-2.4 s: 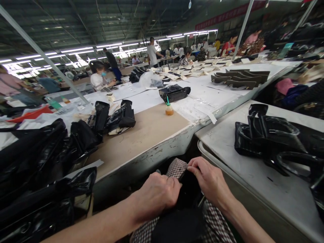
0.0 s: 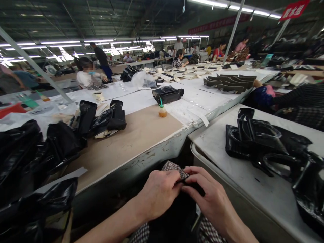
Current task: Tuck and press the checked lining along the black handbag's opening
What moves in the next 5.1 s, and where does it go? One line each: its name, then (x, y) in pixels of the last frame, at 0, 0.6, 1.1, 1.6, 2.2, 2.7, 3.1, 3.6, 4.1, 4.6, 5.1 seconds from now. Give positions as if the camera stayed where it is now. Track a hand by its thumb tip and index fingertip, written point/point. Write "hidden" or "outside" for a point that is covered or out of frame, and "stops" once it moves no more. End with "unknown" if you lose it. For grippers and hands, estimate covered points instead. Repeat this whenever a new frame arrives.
black handbag with white tag: (177, 216) (186, 221) (184, 219) (182, 223) (182, 229) (178, 218) (179, 227) (178, 236) (174, 238) (169, 235) (168, 238)
left hand: (180, 184)/(178, 189) (184, 190)/(182, 193) (184, 186)/(191, 188) (185, 191)/(188, 192) (179, 176)/(183, 171) (168, 174)/(172, 171) (167, 189)/(187, 185) (182, 191)/(183, 196) (180, 196)/(183, 198) (179, 192)/(183, 198) (176, 201)/(187, 202)
right hand: (188, 184)/(187, 186) (195, 191)/(197, 193) (199, 188)/(196, 193) (197, 186)/(196, 191) (182, 171)/(190, 167) (175, 208)/(187, 159) (206, 241)/(186, 187) (202, 230)/(188, 188) (192, 220)/(195, 208) (193, 217)/(186, 224) outside/(183, 242)

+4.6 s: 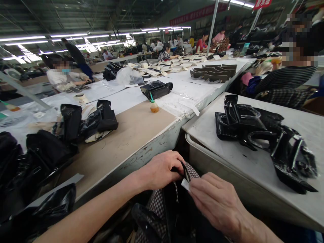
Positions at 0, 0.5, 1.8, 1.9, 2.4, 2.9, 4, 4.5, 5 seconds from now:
black handbag with white tag: (175, 213) (175, 215) (188, 212) (188, 211) (188, 211) (183, 204) (181, 195) (181, 194) (176, 204)
left hand: (179, 175)/(184, 180) (178, 184)/(187, 182) (193, 173)/(191, 173) (192, 172)/(190, 172) (192, 173)/(189, 174) (186, 176)/(187, 176) (179, 160)/(182, 164) (179, 161)/(178, 166) (174, 167)/(175, 172)
right hand: (194, 192)/(189, 199) (188, 217)/(188, 215) (203, 189)/(199, 184) (202, 189)/(198, 183) (200, 185)/(196, 186) (194, 177)/(186, 168) (196, 175)/(186, 161) (195, 174)/(185, 163) (182, 180)/(180, 171)

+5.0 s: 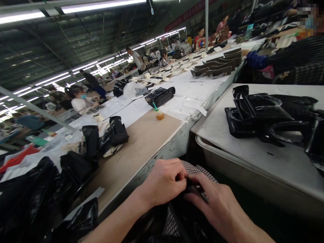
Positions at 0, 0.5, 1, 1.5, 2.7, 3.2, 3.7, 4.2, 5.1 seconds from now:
black handbag with white tag: (186, 219) (187, 209) (183, 210) (184, 211) (185, 211) (185, 205) (177, 212) (185, 212) (182, 211)
left hand: (181, 178)/(181, 184) (180, 173)/(183, 178) (170, 183)/(170, 179) (170, 177)/(173, 177) (175, 174)/(178, 179) (174, 172)/(180, 175) (168, 166)/(169, 169) (173, 180)/(175, 176) (171, 175)/(174, 177)
right hand: (192, 191)/(188, 181) (188, 175)/(177, 168) (187, 176)/(179, 172) (187, 176)/(180, 172) (187, 176)/(179, 168) (186, 173)/(177, 167) (181, 179)/(176, 183) (185, 175)/(176, 173) (184, 176)/(177, 173)

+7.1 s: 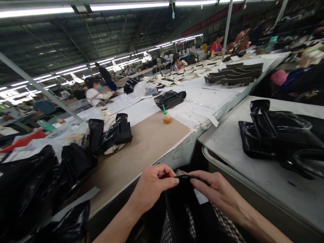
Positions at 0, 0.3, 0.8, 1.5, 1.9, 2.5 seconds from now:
black handbag with white tag: (187, 211) (201, 209) (204, 209) (201, 238) outside outside
left hand: (178, 180)/(175, 183) (193, 177)/(190, 179) (198, 179)/(197, 183) (186, 192)/(190, 201) (181, 214)/(184, 206) (183, 204)/(183, 208)
right hand: (193, 181)/(183, 179) (207, 180)/(198, 176) (206, 176)/(199, 175) (206, 193)/(200, 192) (203, 203)/(197, 199) (207, 208)/(198, 202)

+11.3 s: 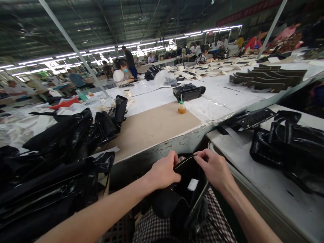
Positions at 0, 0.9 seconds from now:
black handbag with white tag: (183, 194) (190, 207)
left hand: (179, 179)/(177, 165) (186, 187)/(179, 180)
right hand: (197, 156)/(198, 162) (192, 179)/(195, 182)

